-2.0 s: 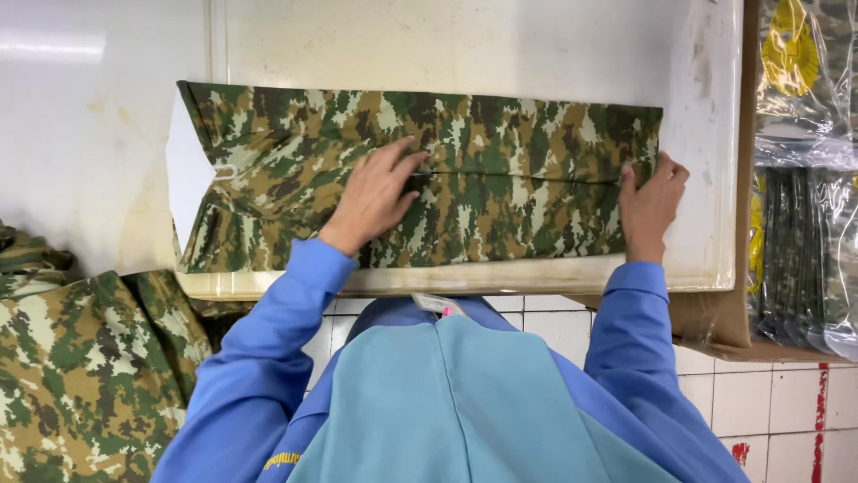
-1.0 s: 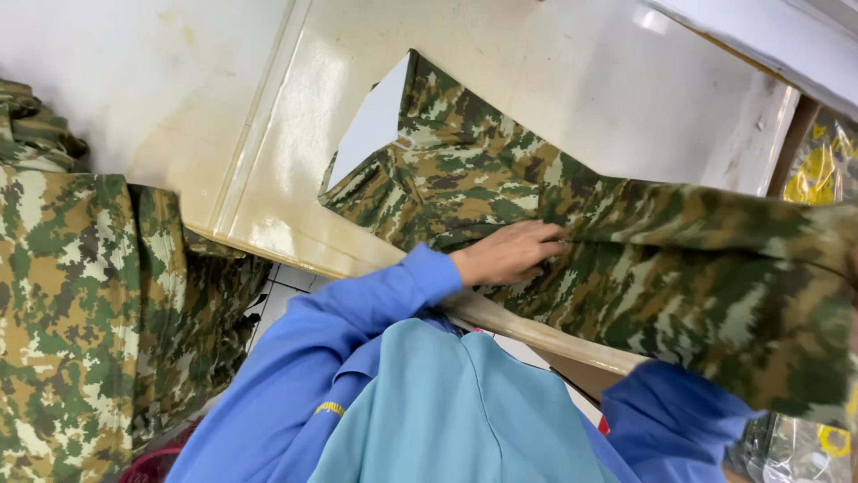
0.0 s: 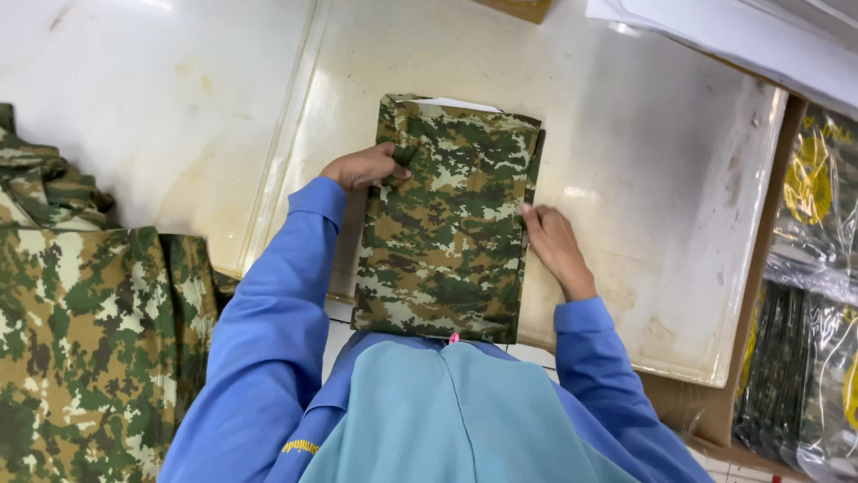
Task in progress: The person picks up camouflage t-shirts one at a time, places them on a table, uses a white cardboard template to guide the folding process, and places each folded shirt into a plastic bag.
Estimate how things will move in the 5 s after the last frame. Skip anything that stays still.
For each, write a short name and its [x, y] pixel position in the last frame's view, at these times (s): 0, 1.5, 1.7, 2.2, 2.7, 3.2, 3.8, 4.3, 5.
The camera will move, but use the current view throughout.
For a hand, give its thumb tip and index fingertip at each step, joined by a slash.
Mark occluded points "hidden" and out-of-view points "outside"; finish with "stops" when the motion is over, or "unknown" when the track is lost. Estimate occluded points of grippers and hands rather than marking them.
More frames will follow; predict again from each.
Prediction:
camouflage t-shirt: [449, 219] [557, 55] [500, 129] [465, 180] [462, 190] [457, 196] stops
white cardboard template: [456, 103] [539, 22] [495, 236] hidden hidden hidden hidden hidden hidden
clear plastic bag with yellow emblem: hidden hidden hidden hidden hidden outside outside outside [600, 156]
left hand: [412, 179]/[404, 169] [400, 33]/outside [395, 205]/[385, 217] [411, 315]/[412, 296] [431, 325]/[439, 322] [358, 265]/[345, 229] [358, 261]/[348, 229] [351, 253]/[333, 216] [333, 190]/[334, 167]
right hand: [523, 209]/[525, 226] [766, 85]/[821, 90] [619, 237]/[619, 233] [540, 307]/[522, 288] [499, 316]/[480, 292] outside outside outside outside/[855, 18]

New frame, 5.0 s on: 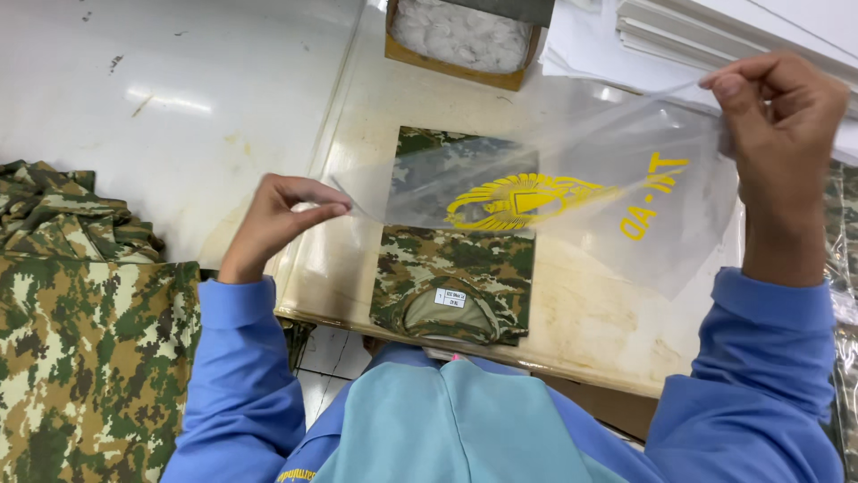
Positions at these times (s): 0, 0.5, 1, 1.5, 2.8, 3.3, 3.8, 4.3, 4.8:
clear plastic bag with yellow emblem: [550, 181] [474, 253] [494, 230] [507, 189] [464, 46] [482, 85] [485, 125] [487, 132] [490, 133]
left hand: [354, 223]/[355, 206] [494, 201]/[462, 201] [494, 185]/[464, 175] [426, 143]/[436, 154] [275, 47]/[297, 38] [417, 94]/[423, 93] [445, 113]/[447, 101] [453, 135]/[458, 112] [419, 140]/[437, 130]
right hand: [715, 75]/[708, 80] [475, 261]/[501, 199] [549, 187]/[563, 156] [591, 131]/[560, 117] unknown

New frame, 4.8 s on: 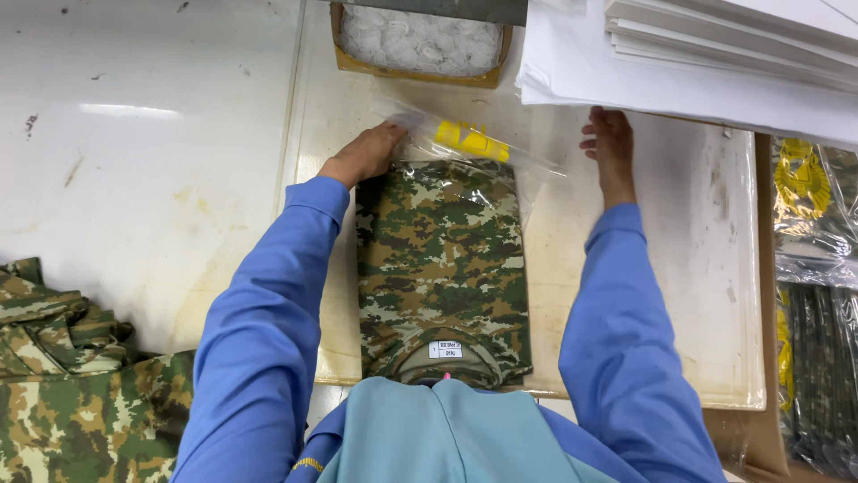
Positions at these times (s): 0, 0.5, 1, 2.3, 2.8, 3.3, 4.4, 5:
camouflage t-shirt: [442, 271] [442, 271] [442, 271] [445, 273] [444, 275] [444, 275] [451, 235] [422, 242]
clear plastic bag with yellow emblem: [469, 145] [495, 109] [481, 118] [465, 137] [450, 147] [449, 189] [449, 232] [425, 239]
left hand: [390, 163]/[409, 148] [378, 162]/[423, 125] [371, 190]/[340, 166] [370, 202]/[375, 193] [361, 208]/[352, 196] [388, 273]/[384, 265] [430, 362]/[426, 356] [437, 384]/[430, 374]
right hand: [585, 118]/[591, 126] [628, 57]/[639, 38] [391, 178]/[390, 162] [440, 206]/[429, 201] [528, 218]/[533, 198] [520, 267]/[519, 263] [503, 353]/[524, 329] [486, 345]/[501, 344]

